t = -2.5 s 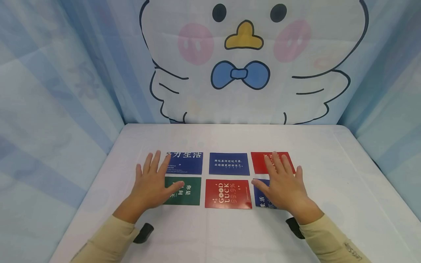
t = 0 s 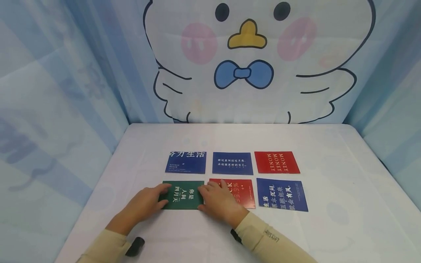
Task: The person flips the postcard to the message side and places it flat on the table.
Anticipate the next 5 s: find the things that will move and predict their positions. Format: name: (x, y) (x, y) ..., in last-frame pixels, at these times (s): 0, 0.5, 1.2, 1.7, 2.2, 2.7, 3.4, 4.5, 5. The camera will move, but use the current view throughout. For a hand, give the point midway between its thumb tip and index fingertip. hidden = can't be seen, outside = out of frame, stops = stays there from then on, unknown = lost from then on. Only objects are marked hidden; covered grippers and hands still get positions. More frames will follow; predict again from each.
green postcard with white back: (182, 195) (182, 195) (179, 191) (178, 188) (182, 183) (183, 186) (183, 189) stops
left hand: (172, 195) (172, 199) (168, 193) (158, 175) (162, 180) (165, 184) (168, 188) stops
right hand: (200, 198) (200, 197) (202, 191) (204, 180) (206, 180) (204, 182) (204, 186) stops

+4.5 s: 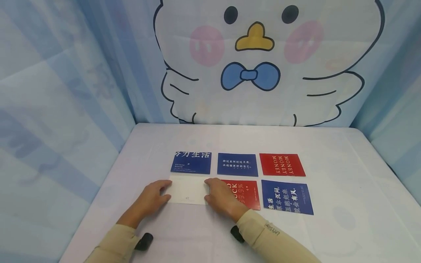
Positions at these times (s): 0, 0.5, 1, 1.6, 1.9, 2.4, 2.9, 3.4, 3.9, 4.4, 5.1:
red GOOD LUCK postcard: (237, 194) (237, 194) (237, 194) (236, 194) (236, 195) (236, 194) (236, 196) (236, 195) (236, 193) (237, 192) (237, 184)
left hand: (172, 188) (173, 187) (197, 185) (223, 191) (224, 194) (224, 195) (224, 196) (224, 195) (224, 191) (221, 188) (216, 172)
right hand: (206, 188) (206, 187) (234, 189) (248, 194) (249, 195) (249, 196) (249, 199) (249, 199) (249, 197) (256, 188) (260, 176)

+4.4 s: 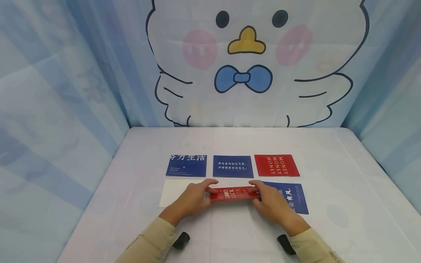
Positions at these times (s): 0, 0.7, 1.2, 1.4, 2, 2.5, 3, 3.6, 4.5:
red GOOD LUCK postcard: (233, 194) (233, 186) (229, 186) (229, 186) (230, 188) (231, 191) (231, 194) stops
left hand: (217, 191) (211, 174) (208, 175) (210, 180) (212, 184) (214, 189) stops
right hand: (252, 189) (255, 177) (253, 179) (252, 180) (249, 185) (250, 189) (250, 192) stops

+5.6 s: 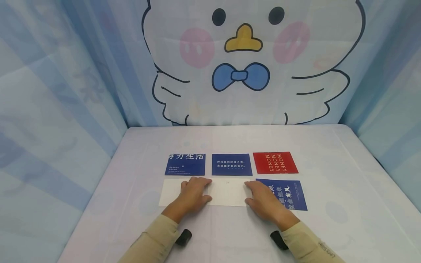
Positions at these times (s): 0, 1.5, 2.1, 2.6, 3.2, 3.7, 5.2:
blue postcard with columns of Chinese text: (281, 194) (281, 194) (281, 194) (279, 195) (280, 194) (280, 192) (282, 184)
left hand: (213, 188) (254, 192) (266, 197) (264, 197) (264, 196) (262, 194) (258, 177)
right hand: (246, 190) (293, 195) (293, 197) (292, 197) (293, 198) (295, 195) (305, 182)

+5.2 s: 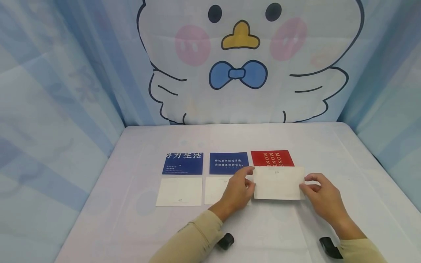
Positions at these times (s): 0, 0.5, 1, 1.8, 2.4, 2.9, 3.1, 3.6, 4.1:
blue postcard with columns of Chinese text: (279, 183) (278, 186) (277, 189) stops
left hand: (256, 176) (257, 181) (257, 187) (257, 189) (257, 188) (258, 190) (258, 190) (261, 188) (260, 166)
right hand: (303, 181) (300, 183) (297, 188) (295, 191) (295, 190) (294, 190) (294, 190) (296, 187) (296, 165)

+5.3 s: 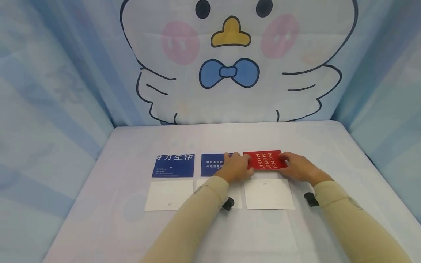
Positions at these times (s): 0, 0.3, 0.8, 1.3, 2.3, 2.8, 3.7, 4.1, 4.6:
left hand: (252, 164) (251, 164) (248, 161) (247, 156) (247, 154) (248, 160) (247, 161) stops
right hand: (278, 163) (279, 164) (283, 162) (286, 158) (292, 153) (289, 155) (285, 158) (284, 159) (281, 162)

